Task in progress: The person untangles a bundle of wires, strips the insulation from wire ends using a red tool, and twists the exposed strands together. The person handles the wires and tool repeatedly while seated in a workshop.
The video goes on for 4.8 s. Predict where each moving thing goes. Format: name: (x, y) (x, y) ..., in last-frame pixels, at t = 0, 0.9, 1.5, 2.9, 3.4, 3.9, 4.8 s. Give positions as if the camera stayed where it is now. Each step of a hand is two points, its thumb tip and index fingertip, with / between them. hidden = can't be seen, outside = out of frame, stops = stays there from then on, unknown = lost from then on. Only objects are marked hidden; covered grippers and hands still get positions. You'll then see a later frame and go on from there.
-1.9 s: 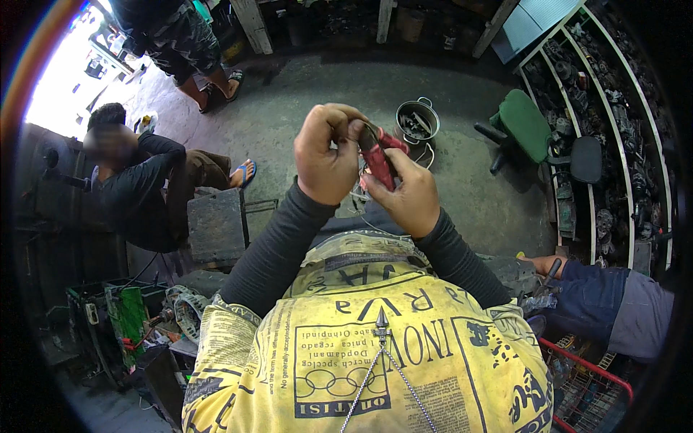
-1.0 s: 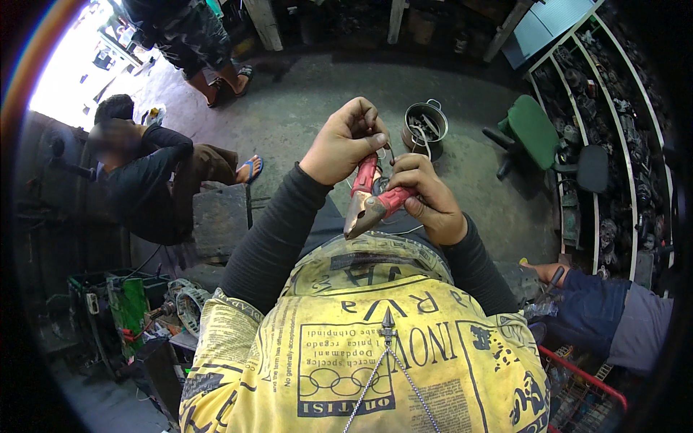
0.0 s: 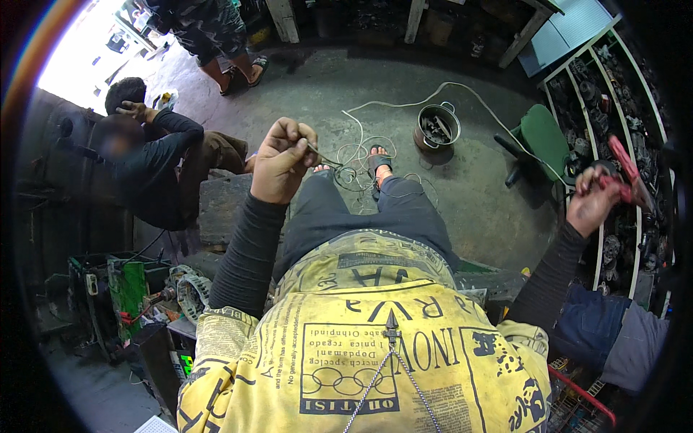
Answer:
red-handled pliers: (629, 180) (328, 50) hidden hidden hidden hidden hidden
tangled bundle of thin wires: (355, 160) (343, 176) (357, 170) (357, 185) (361, 217) (355, 208) (355, 194)
left hand: (303, 141)/(291, 135) (312, 176)/(302, 159) (323, 152)/(313, 138) (321, 174)/(334, 181) (363, 247)/(368, 245) (329, 217)/(337, 220) (329, 187)/(333, 182)
right hand: (620, 193)/(607, 168) (333, 69)/(334, 68) (351, 107)/(336, 111) (375, 194)/(375, 185) (376, 207)/(371, 199) (385, 211)/(378, 198) (400, 195)/(397, 191)

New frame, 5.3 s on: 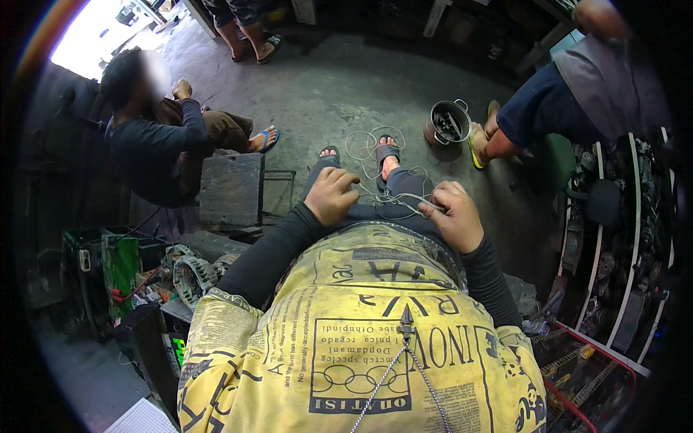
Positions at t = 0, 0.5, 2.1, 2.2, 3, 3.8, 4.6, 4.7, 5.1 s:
red-handled pliers: hidden hidden hidden hidden (364, 166) (410, 147) (404, 157) (394, 169) (362, 200)
tangled bundle of thin wires: (384, 195) (398, 187) (389, 167) (396, 164) (422, 159) (397, 170) (406, 160) (421, 160) (400, 155)
left hand: (347, 198)/(351, 194) (359, 224)/(362, 217) (399, 148)/(384, 142) (408, 149)/(393, 142) (361, 152)/(360, 155) (372, 99)/(385, 116) (328, 106)/(344, 117) (344, 111)/(357, 124) (358, 124)/(363, 141)
right hand: (424, 207)/(438, 207) (461, 178)/(457, 192) (432, 158)/(434, 131) (420, 154)/(425, 125) (660, 196)/(648, 185) (404, 173)/(417, 149) (425, 169)/(424, 168) (422, 169)/(419, 173) (467, 153)/(453, 165)

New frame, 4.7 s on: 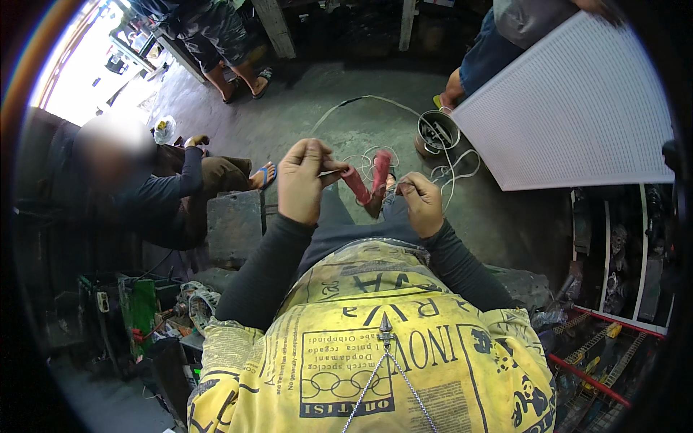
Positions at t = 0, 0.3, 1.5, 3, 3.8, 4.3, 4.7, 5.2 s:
red-handled pliers: (368, 186) (346, 220) (73, 239) hidden hidden hidden hidden hidden
tangled bundle of thin wires: (395, 173) (377, 172) (373, 169) (396, 172) (282, 128) (331, 117) (368, 179) (380, 176)
left hand: (314, 141)/(328, 151) (331, 151)/(339, 165) (39, 222)/(42, 214) (404, 169)/(408, 155) (253, 90)/(248, 89) (314, 67)/(309, 62) (362, 141)/(378, 125) (363, 157)/(383, 132)
right hand: (401, 182)/(400, 185) (443, 158)/(432, 171) (489, 106)/(480, 95) (403, 138)/(401, 162) (628, 186)/(616, 197) (503, 260)/(497, 264) (440, 206)/(443, 181) (386, 186)/(388, 179)

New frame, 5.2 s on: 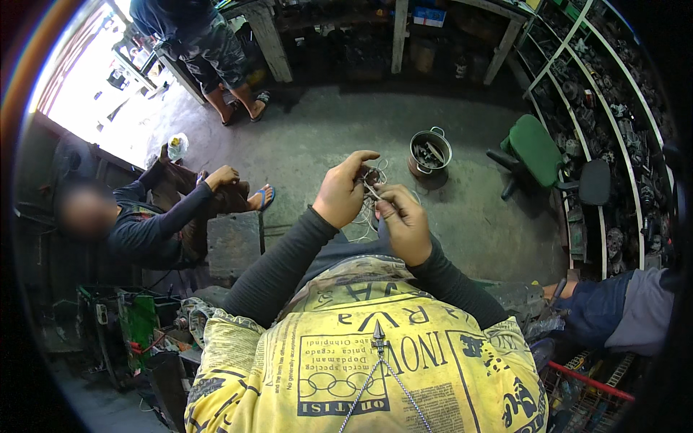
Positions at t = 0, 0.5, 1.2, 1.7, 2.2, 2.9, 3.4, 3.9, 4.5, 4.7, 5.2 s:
tangled bundle of thin wires: (370, 197) (353, 198) (347, 165) (352, 177) (333, 243) (317, 254) (289, 256) (293, 246) (293, 241) (304, 230) (341, 226)
left hand: (354, 180)/(372, 157) (312, 182)/(316, 177) (256, 161)/(234, 158) (225, 147)/(209, 142) (217, 221)/(210, 231) (198, 270)/(178, 241) (111, 261)/(106, 254) (117, 275)/(98, 254) (124, 287)/(103, 272) (136, 267)/(110, 256) (228, 242)/(213, 228)
right hand: (375, 206)/(378, 200) (418, 195)/(420, 191) (498, 187)/(498, 188) (506, 192)/(505, 194) (456, 270)/(451, 277) (498, 251)/(492, 259) (467, 271)/(468, 271) (358, 225)/(352, 218) (349, 208)/(348, 207) (380, 189)/(377, 186) (430, 182)/(427, 178)

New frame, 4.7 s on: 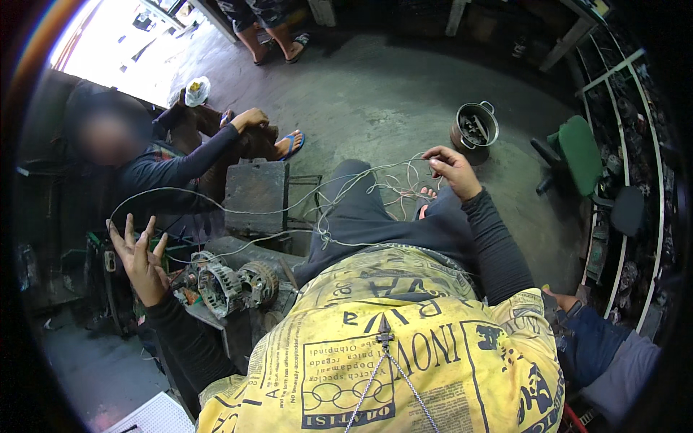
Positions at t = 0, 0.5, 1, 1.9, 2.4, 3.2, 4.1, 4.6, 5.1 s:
tangled bundle of thin wires: (341, 201) (381, 199) (378, 194) (356, 192) (351, 190) (389, 193) (397, 244) (402, 227) (426, 195)
left hand: (140, 233)/(113, 218) (248, 196)/(233, 180) (347, 170)/(347, 156) (326, 162)/(331, 163) (328, 166)/(336, 169) (357, 174)/(357, 166) (384, 229)/(394, 226) (421, 220)/(429, 224) (381, 224)/(383, 219)
right hand: (430, 164)/(426, 159) (490, 174)/(488, 168) (452, 195)/(444, 191) (445, 172)/(446, 172) (417, 118)/(415, 118) (386, 221)/(380, 220) (419, 251)/(415, 249) (480, 250)/(467, 229) (461, 188)/(462, 182)

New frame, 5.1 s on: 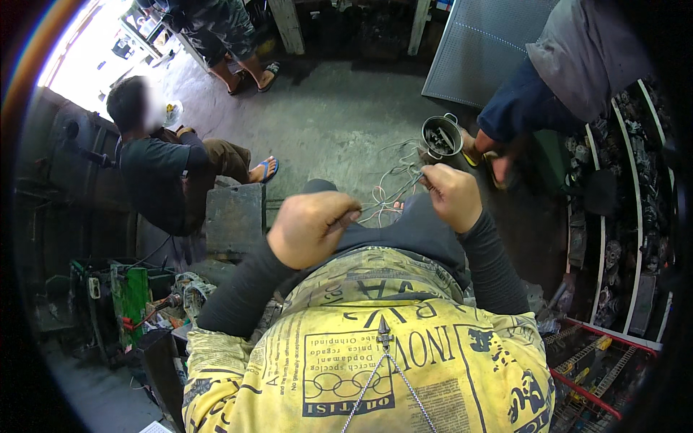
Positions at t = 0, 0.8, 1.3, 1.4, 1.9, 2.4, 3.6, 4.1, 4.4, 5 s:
tangled bundle of thin wires: (392, 189) (384, 200) (362, 232) (360, 219) (410, 135) (387, 190) (383, 150) (383, 185) (382, 194) (380, 228)
left hand: (353, 217)/(354, 212) (317, 222)/(322, 216) (374, 167)/(377, 169) (393, 184)/(396, 187) (358, 194)/(407, 191) (341, 178)/(355, 183) (356, 206)/(402, 205) (345, 172)/(358, 185) (316, 161)/(318, 166) (379, 166)/(377, 175)
right hand: (424, 181)/(425, 176) (409, 209)/(408, 209) (403, 256)/(405, 250) (408, 217)/(416, 209) (445, 115)/(437, 116) (410, 191)/(411, 188) (417, 123)/(414, 126) (403, 184)/(405, 181) (402, 208)/(400, 201) (406, 273)/(394, 270)

